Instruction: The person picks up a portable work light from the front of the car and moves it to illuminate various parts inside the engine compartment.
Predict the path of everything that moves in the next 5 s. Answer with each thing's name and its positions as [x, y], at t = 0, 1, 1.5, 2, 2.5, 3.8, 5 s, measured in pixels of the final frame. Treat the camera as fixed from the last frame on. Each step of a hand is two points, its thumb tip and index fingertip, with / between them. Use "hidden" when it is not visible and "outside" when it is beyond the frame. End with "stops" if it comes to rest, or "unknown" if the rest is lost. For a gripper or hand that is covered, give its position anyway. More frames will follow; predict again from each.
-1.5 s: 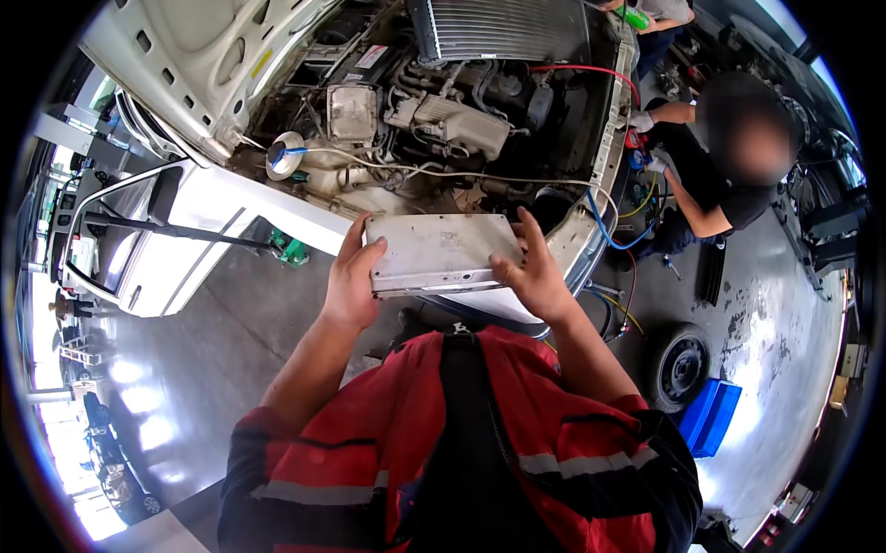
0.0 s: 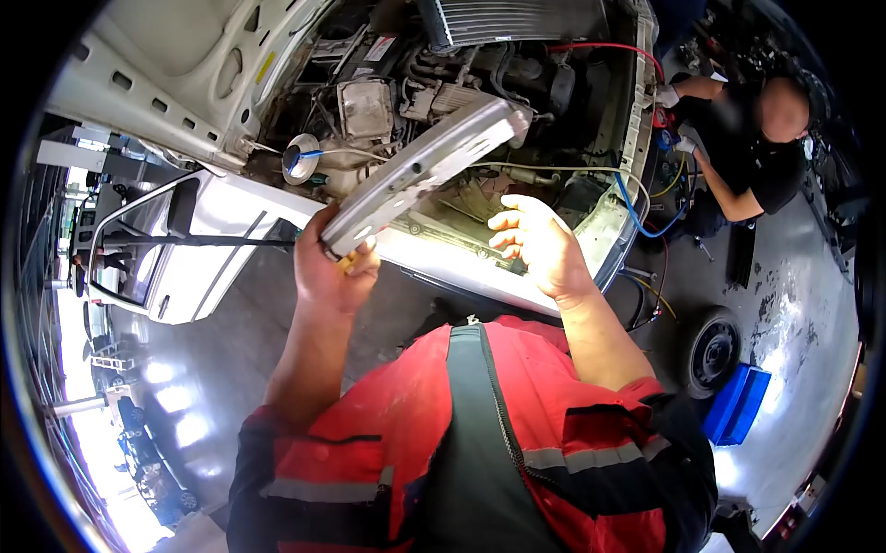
flat rectangular silver work light: [425, 174] [446, 240] [448, 242] [433, 242] [366, 266] [299, 304] [297, 276]
left hand: [328, 207]/[361, 201] [367, 264]/[364, 227] [375, 273]/[366, 235] [379, 278]/[360, 240] [333, 313]/[301, 288] [276, 350]/[263, 333] [278, 323]/[274, 303]
right hand: [536, 209]/[506, 201] [512, 231]/[490, 225] [512, 229]/[495, 223] [506, 234]/[484, 233] [431, 233]/[423, 240] [339, 256]/[344, 266] [333, 266]/[338, 255]

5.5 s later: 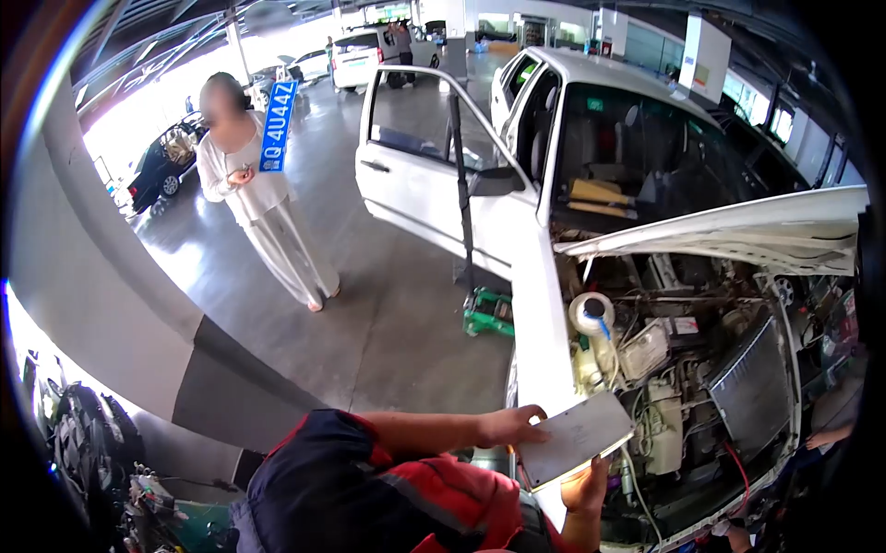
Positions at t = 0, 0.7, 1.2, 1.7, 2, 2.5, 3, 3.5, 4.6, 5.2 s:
flat rectangular silver work light: [574, 440] [589, 414] [582, 404] [575, 412] [580, 419] [587, 425] [591, 428] [593, 431] [632, 482] [665, 409]
left hand: [550, 434]/[547, 425] [566, 419]/[564, 403] [560, 408]/[561, 394] [554, 419]/[551, 409] [557, 427]/[553, 414] [563, 436]/[558, 421] [557, 444]/[552, 434] [561, 447]/[560, 433] [602, 472]/[600, 472] [642, 415]/[636, 415]
right hand: [600, 457]/[586, 431] [615, 428]/[594, 407] [607, 415]/[589, 396] [601, 423]/[581, 406] [605, 430]/[584, 411] [614, 437]/[591, 416] [619, 441]/[597, 418] [617, 451]/[602, 430] [636, 506]/[637, 482] [676, 427]/[666, 411]

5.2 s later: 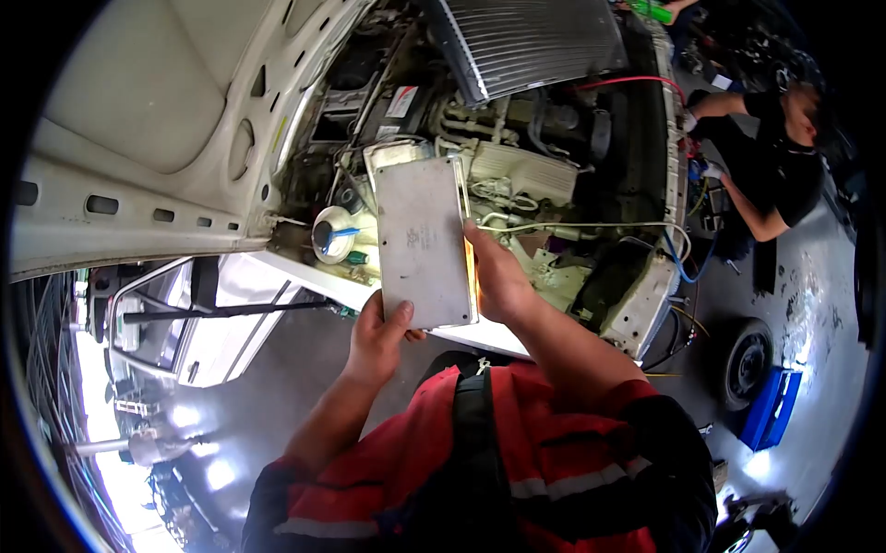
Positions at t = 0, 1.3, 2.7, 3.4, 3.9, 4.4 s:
flat rectangular silver work light: [425, 242] [364, 119] [324, 103] [328, 110] [328, 115] [322, 117]
left hand: [403, 301]/[412, 294] [314, 176]/[321, 170] [314, 249]/[307, 239] [315, 256]/[307, 251] [319, 252]/[309, 242] [318, 251]/[309, 244]
right hand: [465, 229]/[436, 232] [382, 146]/[382, 117] [341, 97]/[338, 98] [335, 103]/[327, 103] stops

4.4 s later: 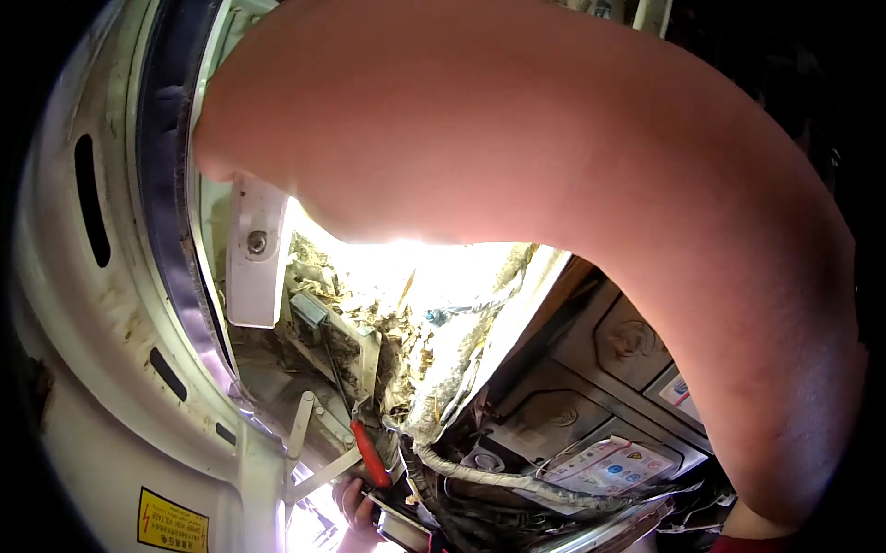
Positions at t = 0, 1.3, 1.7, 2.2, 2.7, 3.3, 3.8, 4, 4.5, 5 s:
flat rectangular silver work light: [257, 241] [270, 227] [293, 228] [282, 222] [279, 229] [277, 233] [272, 229] [277, 207] [222, 206] [254, 272]
right hand: [314, 154]/[280, 144] [307, 175]/[269, 165] [370, 168]/[319, 149] [411, 135]/[353, 109] [389, 151]/[331, 123] [390, 156]/[328, 125] [390, 145]/[327, 115] [382, 146]/[316, 115] [290, 94]/[229, 76] [363, 155]/[222, 132]

